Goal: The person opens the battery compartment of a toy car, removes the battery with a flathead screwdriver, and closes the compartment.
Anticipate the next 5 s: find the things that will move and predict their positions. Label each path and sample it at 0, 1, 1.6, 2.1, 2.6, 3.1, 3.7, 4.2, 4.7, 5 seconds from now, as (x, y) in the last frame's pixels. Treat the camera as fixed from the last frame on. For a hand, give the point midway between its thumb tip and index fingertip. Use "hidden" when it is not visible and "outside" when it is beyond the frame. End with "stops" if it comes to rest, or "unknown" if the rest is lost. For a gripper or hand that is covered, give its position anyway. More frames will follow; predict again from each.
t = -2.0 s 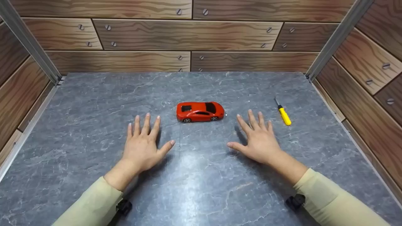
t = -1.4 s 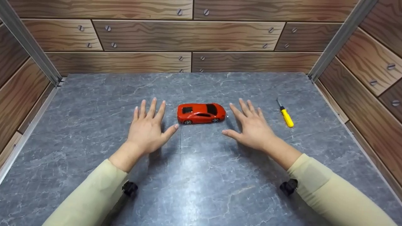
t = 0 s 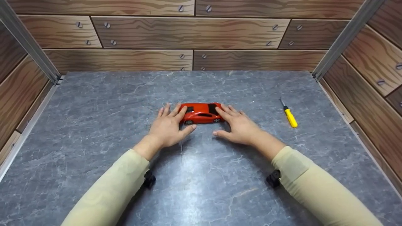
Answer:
red toy car: hidden (204, 122) (205, 129) (206, 134) (207, 139) (208, 143) (208, 146) stops

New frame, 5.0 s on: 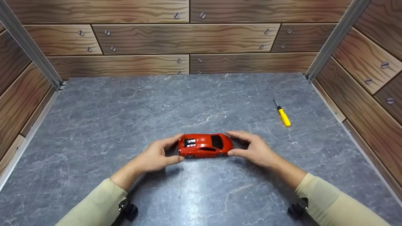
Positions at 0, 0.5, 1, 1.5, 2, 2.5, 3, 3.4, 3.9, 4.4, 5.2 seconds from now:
red toy car: (205, 146) (205, 145) (205, 145) (205, 146) (205, 146) (206, 142) stops
left hand: (191, 147) (192, 149) (191, 149) (191, 149) (191, 149) (190, 143) (192, 137) (191, 133) (191, 133) (191, 134) (191, 137)
right hand: (232, 145) (230, 149) (230, 148) (230, 148) (231, 147) (233, 141) (234, 137) stops

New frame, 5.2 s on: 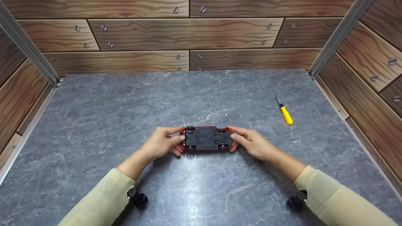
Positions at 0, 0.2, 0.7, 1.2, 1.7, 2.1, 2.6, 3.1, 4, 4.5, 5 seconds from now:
left hand: (191, 136) (192, 136) (191, 136) (192, 136) (188, 137) (186, 135) (189, 139) (191, 146) (195, 160) (200, 167) (206, 170)
right hand: (234, 134) (233, 134) (233, 133) (233, 134) (237, 134) (241, 133) (232, 143) (230, 149) (228, 134) (224, 127) (219, 123)

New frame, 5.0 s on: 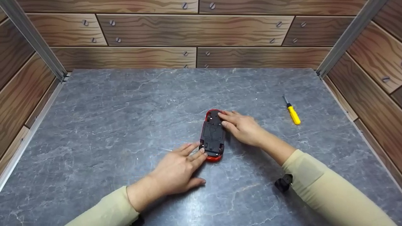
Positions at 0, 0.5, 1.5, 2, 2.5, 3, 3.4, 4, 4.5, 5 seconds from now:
left hand: (212, 168) (216, 169) (218, 167) (211, 134) (207, 131) (210, 131) stops
right hand: (225, 121) (223, 119) (220, 119) (223, 120) (224, 125) (223, 127) (223, 129) stops

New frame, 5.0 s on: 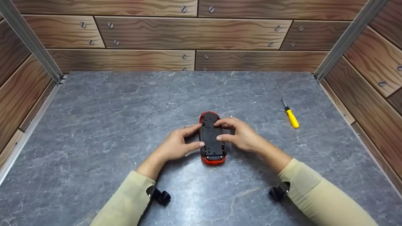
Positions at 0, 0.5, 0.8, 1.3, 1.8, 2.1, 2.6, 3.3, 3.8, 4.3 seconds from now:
black battery cover: (212, 135) (213, 134) (213, 133) (212, 133) (215, 123) (227, 115) (237, 113) (233, 117) stops
right hand: (221, 134) (221, 134) (222, 134) (223, 131) (229, 122) (239, 116) (249, 116) (246, 120) (248, 118) (279, 105)

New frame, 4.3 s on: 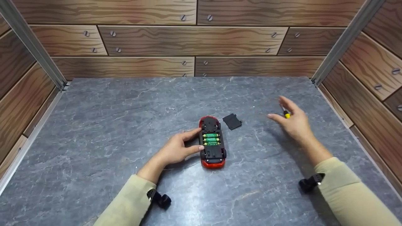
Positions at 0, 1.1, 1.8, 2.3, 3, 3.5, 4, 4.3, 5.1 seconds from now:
yellow-handled screwdriver: (288, 116) (288, 118) (286, 118) (284, 118) (281, 109) (262, 104) (248, 108) (243, 112) (236, 122)
right hand: (277, 109) (288, 120) (288, 121) (290, 122) (285, 113) (270, 108) (258, 107) (253, 111) (243, 122)

